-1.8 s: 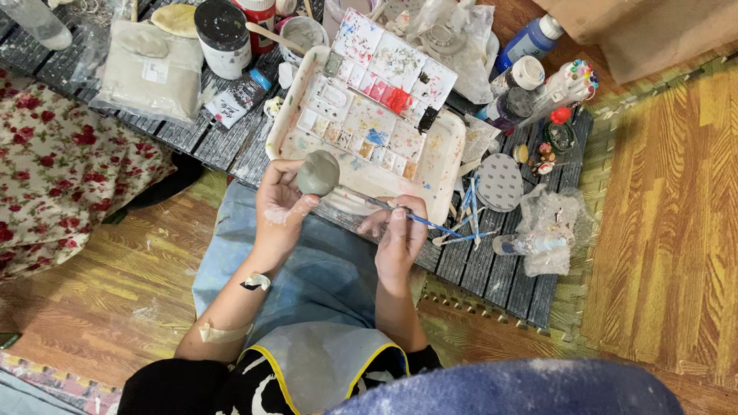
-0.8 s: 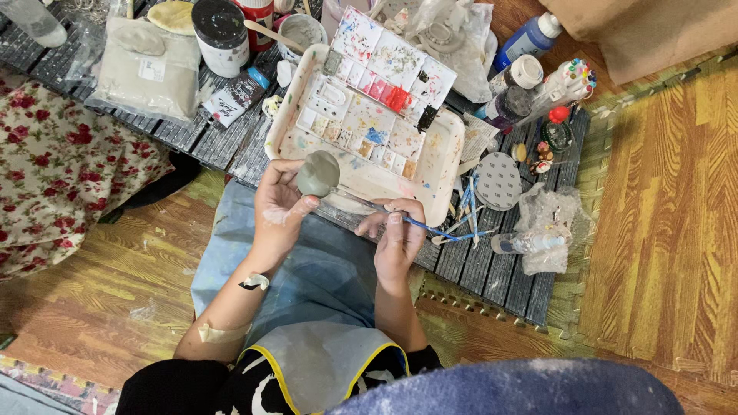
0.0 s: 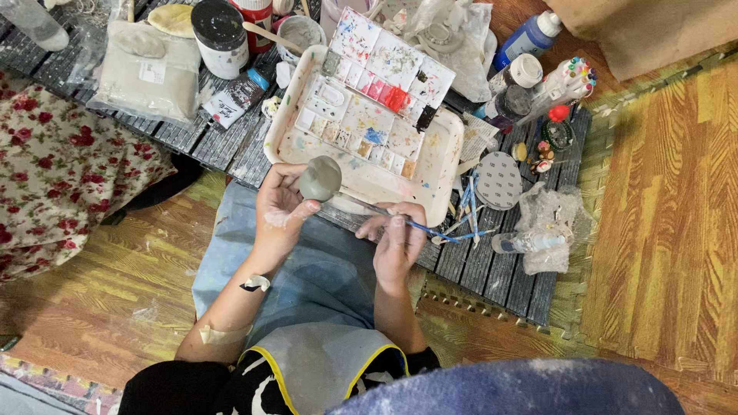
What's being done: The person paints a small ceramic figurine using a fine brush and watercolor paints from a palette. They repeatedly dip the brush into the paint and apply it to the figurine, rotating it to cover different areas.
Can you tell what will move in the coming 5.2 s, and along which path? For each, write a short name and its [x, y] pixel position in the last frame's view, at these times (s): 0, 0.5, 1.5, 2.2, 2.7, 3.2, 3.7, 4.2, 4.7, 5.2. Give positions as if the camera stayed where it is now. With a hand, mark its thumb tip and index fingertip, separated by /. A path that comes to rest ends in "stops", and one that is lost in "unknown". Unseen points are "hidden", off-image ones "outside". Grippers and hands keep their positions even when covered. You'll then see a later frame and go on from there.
fine blue paintbrush: [399, 219] [407, 227] [404, 223] [403, 213] [404, 211] [412, 207] [397, 214] [404, 215] [416, 209] [401, 211]
left hand: [320, 205]/[307, 170] [317, 200]/[308, 171] [316, 194]/[310, 171] [301, 182]/[309, 169] [286, 174]/[315, 168] [296, 179]/[318, 166] [297, 183]/[315, 163] [297, 182]/[314, 164] [297, 184]/[315, 163] [330, 211]/[311, 180]
right hand: [401, 218]/[396, 211] [403, 223]/[399, 217] [397, 222]/[394, 215] [403, 213]/[399, 207] [395, 211]/[397, 206] [403, 202]/[404, 200] [395, 208]/[396, 204] [392, 207]/[391, 202] [402, 205]/[399, 200] [405, 205]/[400, 202]

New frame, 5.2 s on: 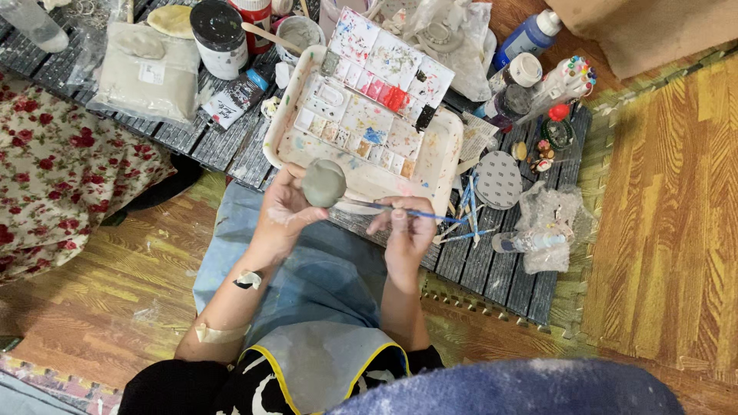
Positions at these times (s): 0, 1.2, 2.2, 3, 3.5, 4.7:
gray-green ceramic figurine: [324, 183] [328, 193] [259, 161] [240, 164] [251, 163] [274, 171]
fine blue paintbrush: [401, 211] [414, 222] [447, 137] [371, 66] [373, 62] [371, 211]
left hand: [330, 211]/[311, 180] [331, 210]/[308, 178] [280, 179]/[224, 146] [258, 181]/[207, 156] [266, 179]/[217, 156] [274, 190]/[262, 179]
right hand: [405, 205]/[400, 202] [423, 221]/[406, 212] [437, 128]/[433, 126] [364, 60]/[362, 63] [373, 59]/[368, 58] [360, 201]/[361, 199]

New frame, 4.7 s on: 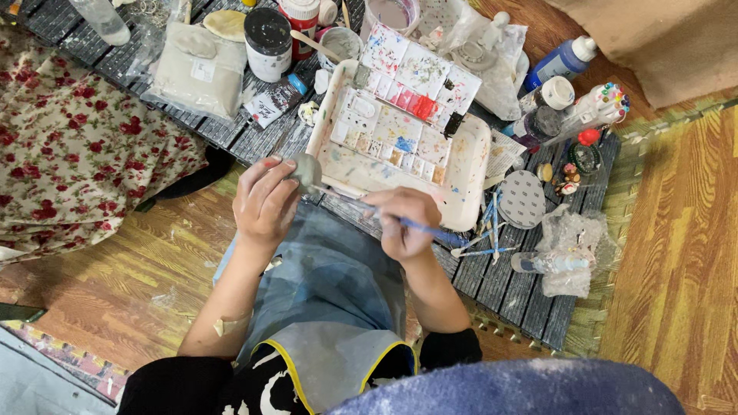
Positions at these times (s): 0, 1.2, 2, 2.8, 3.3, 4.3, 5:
gray-green ceramic figurine: [303, 172] [310, 181] [318, 186] [320, 192] [320, 192] [325, 196] [329, 195]
fine blue paintbrush: [394, 218] [411, 207] [410, 184] [399, 226] [404, 230] [423, 205] [429, 215]
left hand: [300, 189]/[292, 178] [307, 193]/[299, 189] [312, 196]/[306, 193] [317, 203]/[305, 199] [315, 202]/[305, 198] [316, 203]/[314, 204] [322, 203]/[315, 200]
right hand: [384, 207]/[386, 205] [415, 203]/[409, 196] [425, 181]/[412, 180] [409, 228]/[397, 219] [410, 232]/[404, 220] [440, 205]/[425, 201] [434, 213]/[417, 208]

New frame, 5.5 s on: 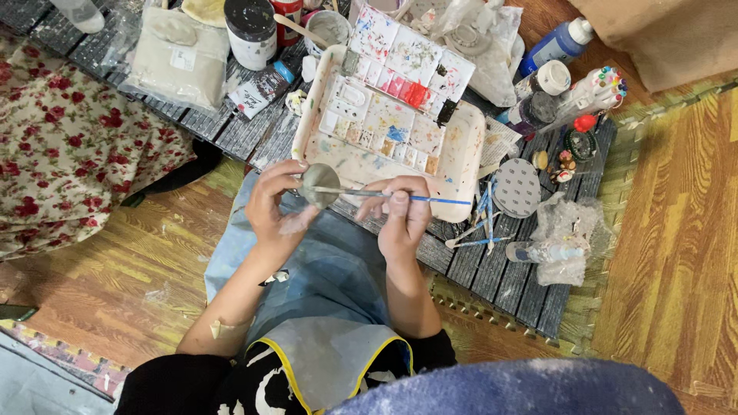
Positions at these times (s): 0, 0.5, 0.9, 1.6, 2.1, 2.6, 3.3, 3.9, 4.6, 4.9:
fine blue paintbrush: [394, 196] [402, 201] [412, 203] [398, 234] [406, 220] [409, 212] [409, 217] [414, 217] [426, 219] [452, 208]
left hand: [325, 199]/[297, 181] [326, 195]/[301, 180] [327, 191]/[301, 181] [331, 198]/[302, 176] [328, 199]/[301, 175] [326, 207]/[278, 162] [331, 211]/[286, 162] [334, 206]/[288, 171] [336, 213]/[294, 172] [325, 218]/[282, 171]
right hand: [404, 191]/[393, 189] [419, 197]/[406, 194] [419, 201]/[406, 194] [393, 233]/[382, 223] [416, 227]/[400, 214] [432, 205]/[415, 205] [422, 209]/[405, 204] [418, 215]/[401, 210] [427, 221]/[412, 209] [449, 221]/[449, 211]

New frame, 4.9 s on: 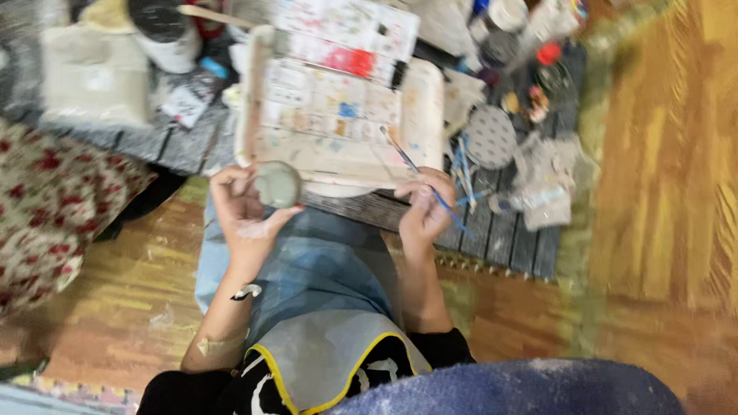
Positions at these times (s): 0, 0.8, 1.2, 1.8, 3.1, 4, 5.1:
gray-green ceramic figurine: [278, 184] [256, 185] [256, 183] [228, 165] [226, 167] [221, 165] [184, 170]
fine blue paintbrush: [421, 175] [346, 188] [364, 166] stops
white and blue sculpting tool: hidden [474, 165] [474, 165] [474, 165] hidden [491, 175] [492, 201]
left hand: [301, 211]/[245, 173] [282, 207]/[226, 179] [280, 206]/[225, 179] [256, 185]/[196, 163] [253, 189]/[191, 165] [247, 189]/[188, 166] [219, 191]/[143, 175]
right hand: [427, 186]/[426, 175] [333, 203]/[335, 193] [430, 213]/[423, 204] [444, 182]/[452, 174] [416, 184]/[430, 154] [449, 202]/[453, 194] [471, 225]/[484, 205]

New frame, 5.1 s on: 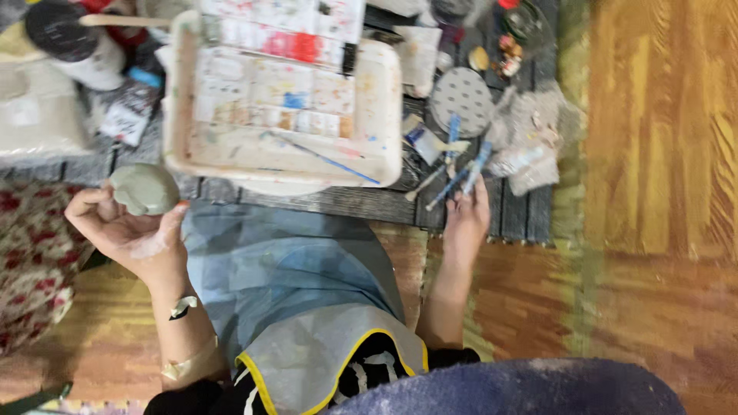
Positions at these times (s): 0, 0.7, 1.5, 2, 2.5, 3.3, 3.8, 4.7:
gray-green ceramic figurine: [144, 189] [192, 191] [274, 197] [249, 201] [129, 209] [123, 212] [156, 213] [234, 216]
white and blue sculpting tool: [476, 168] [368, 169] [353, 226] [411, 213] [462, 135] [441, 150] stops
thin metal sculpting tool: hidden hidden hidden hidden hidden hidden [274, 204] [317, 221]
left hand: [185, 205]/[103, 201] [227, 206]/[154, 196] [300, 215]/[239, 197] [280, 223]/[215, 204] [174, 211]/[97, 225] [168, 216]/[93, 234] [193, 222]/[115, 227] [261, 234]/[197, 224]
right hand: [461, 195]/[473, 172] [346, 192]/[346, 184] [326, 223]/[336, 213] [369, 213]/[366, 213] [460, 151]/[484, 137] [192, 157]/[171, 142] [260, 205]/[256, 195] [302, 228]/[289, 223]

